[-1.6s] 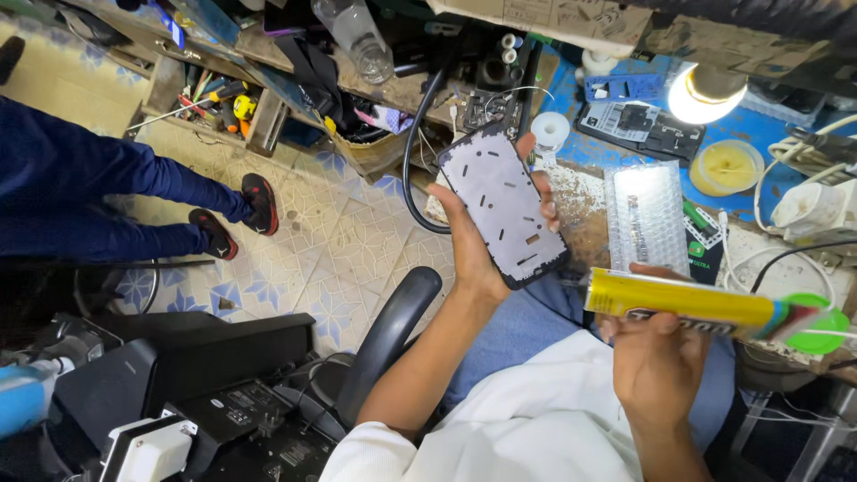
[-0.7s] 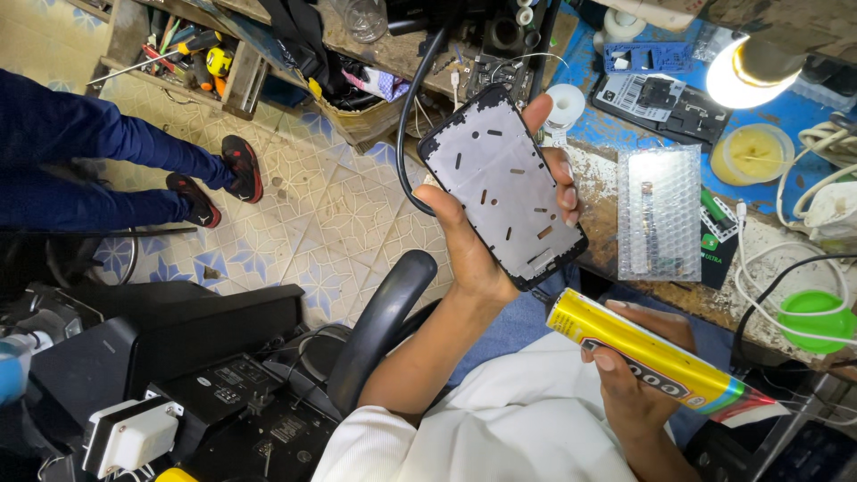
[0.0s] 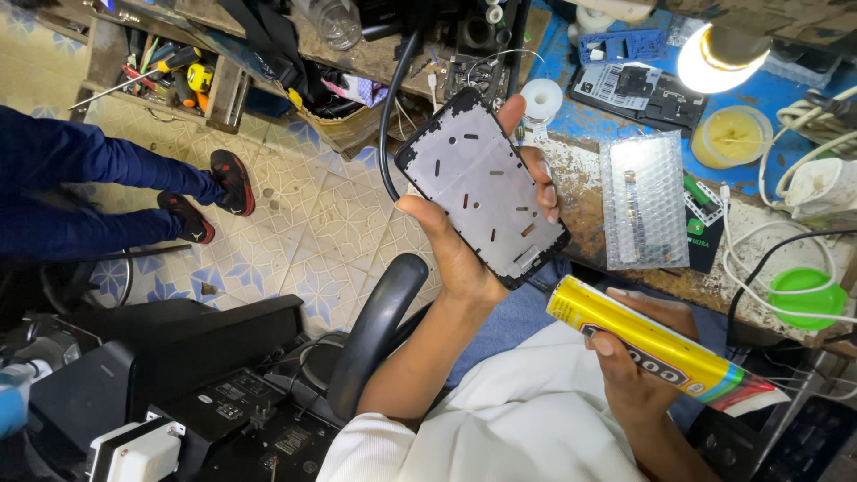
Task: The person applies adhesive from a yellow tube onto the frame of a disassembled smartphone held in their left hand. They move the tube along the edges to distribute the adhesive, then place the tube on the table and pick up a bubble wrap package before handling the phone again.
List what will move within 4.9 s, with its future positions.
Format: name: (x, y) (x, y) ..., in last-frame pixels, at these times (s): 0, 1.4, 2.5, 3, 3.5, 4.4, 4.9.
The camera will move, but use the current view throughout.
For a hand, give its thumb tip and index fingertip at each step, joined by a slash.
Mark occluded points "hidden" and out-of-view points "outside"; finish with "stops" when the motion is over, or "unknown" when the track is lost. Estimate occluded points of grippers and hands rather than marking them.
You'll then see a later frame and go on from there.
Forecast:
black smartphone frame with gray plate: (482, 189) (505, 187) (514, 190) (519, 190) (520, 192) (526, 205) (526, 205)
yellow adhesive tube: (656, 348) (672, 350) (694, 348) (714, 338) (711, 341) (712, 359) (722, 366)
left hand: (407, 215)/(520, 110) (430, 215)/(540, 117) (438, 216)/(549, 122) (441, 214)/(553, 124) (434, 214)/(554, 126) (442, 213)/(563, 142) (439, 212)/(562, 139)
right hand: (608, 342)/(632, 307) (621, 344)/(646, 311) (646, 335)/(665, 305) (664, 324)/(687, 298) (662, 327)/(690, 299) (663, 345)/(693, 314) (674, 357)/(705, 319)

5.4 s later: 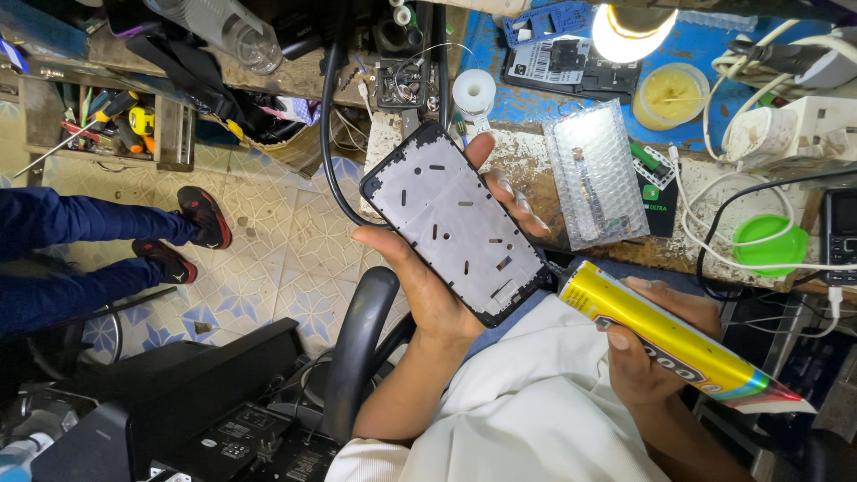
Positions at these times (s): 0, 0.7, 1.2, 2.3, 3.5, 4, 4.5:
black smartphone frame with gray plate: (454, 224) (461, 231) (496, 251) (525, 283) (534, 293) stops
yellow adhesive tube: (672, 344) (674, 343) (714, 329) (617, 304) (623, 308) (619, 317) (625, 319)
left hand: (363, 245)/(486, 150) (367, 251)/(494, 156) (422, 236)/(519, 173) (470, 246)/(550, 223) (483, 254)/(558, 238) stops
right hand: (623, 339)/(656, 299) (624, 339)/(657, 299) (686, 346)/(687, 281) (571, 314)/(596, 262) (580, 318)/(609, 267) (576, 330)/(602, 279) (582, 326)/(604, 279)

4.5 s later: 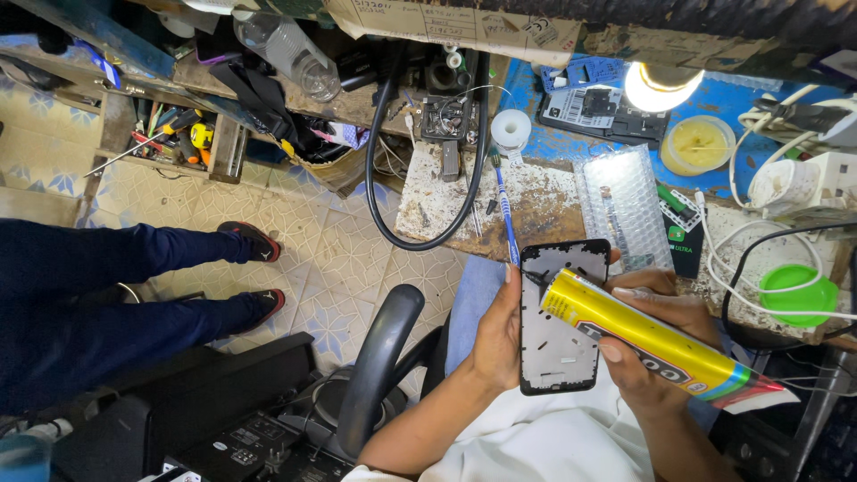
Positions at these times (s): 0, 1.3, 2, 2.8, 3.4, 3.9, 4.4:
yellow adhesive tube: (653, 343) (654, 348) (653, 352) (653, 354) (654, 357) stops
left hand: (517, 274)/(586, 268) (516, 270)/(578, 268) (518, 269)/(583, 267) (518, 263)/(584, 261) (520, 263)/(590, 257) (515, 261)/(606, 261) (514, 260)/(592, 258)
right hand: (611, 346)/(633, 304) (608, 346)/(630, 309) (608, 355)/(627, 315) (604, 352)/(620, 318) (609, 360)/(622, 322) (609, 362)/(623, 324) (608, 368)/(621, 329)

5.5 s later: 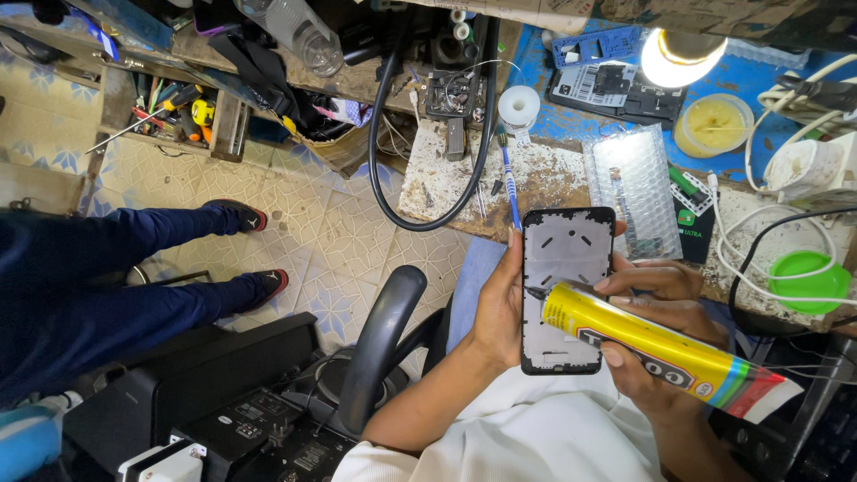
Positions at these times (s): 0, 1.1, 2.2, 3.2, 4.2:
yellow adhesive tube: (659, 348) (655, 353) (658, 363) (667, 376) (667, 378)
left hand: (518, 240)/(598, 244) (516, 239)/(594, 237) (512, 241)/(615, 234) (518, 241)/(620, 242) (522, 240)/(606, 247)
right hand: (614, 352)/(624, 316) (609, 358)/(619, 317) (613, 364)/(623, 328) (618, 381)/(631, 337) (618, 379)/(627, 341)

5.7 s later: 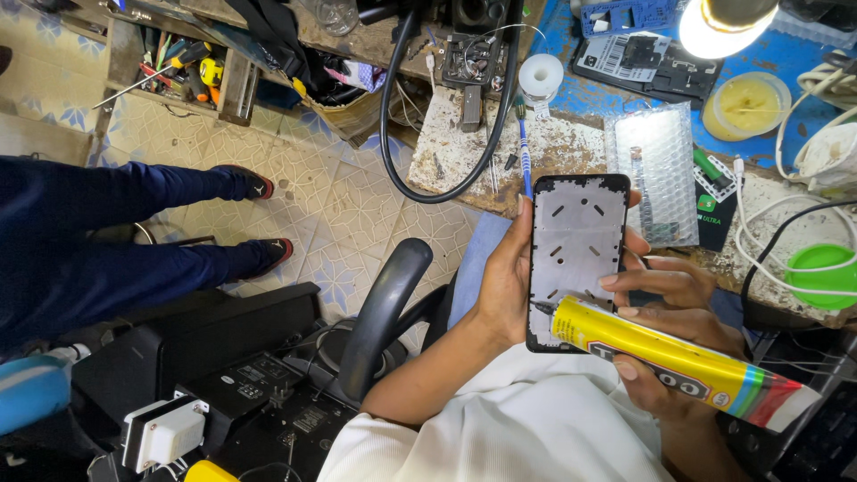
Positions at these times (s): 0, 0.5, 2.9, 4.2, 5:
black smartphone frame with gray plate: (576, 262) (576, 262) (568, 211) (582, 213) (588, 211)
yellow adhesive tube: (674, 360) (671, 362) (687, 324) (664, 337) (668, 338)
left hand: (526, 203)/(634, 207) (525, 202)/(634, 206) (508, 186)/(622, 180) (513, 193)/(642, 177) (521, 191)/(643, 177)
right hand: (625, 361)/(634, 320) (622, 362)/(629, 324) (679, 334)/(665, 311) (652, 343)/(646, 310) (652, 349)/(653, 310)

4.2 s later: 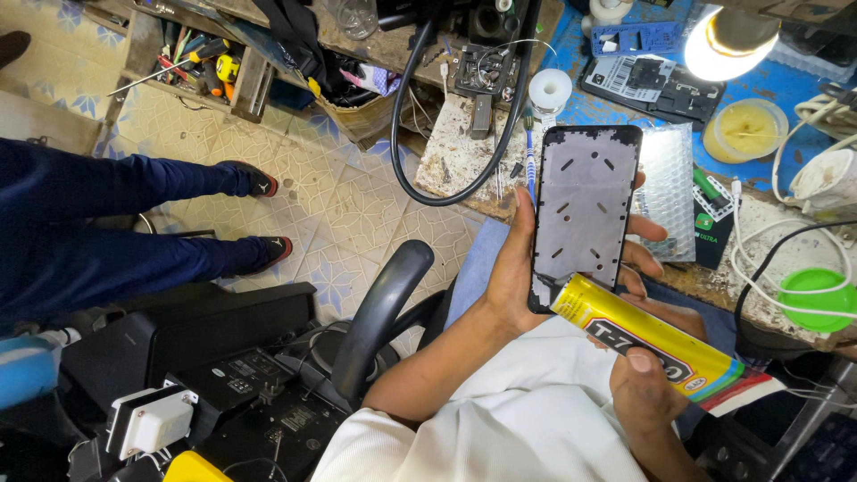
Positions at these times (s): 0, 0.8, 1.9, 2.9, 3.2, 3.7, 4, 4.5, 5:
yellow adhesive tube: (656, 345) (660, 347) (663, 353) (661, 359) stops
right hand: (645, 350)/(639, 319) (644, 356)/(647, 320) (642, 359)/(648, 327) (641, 364)/(642, 328) stops

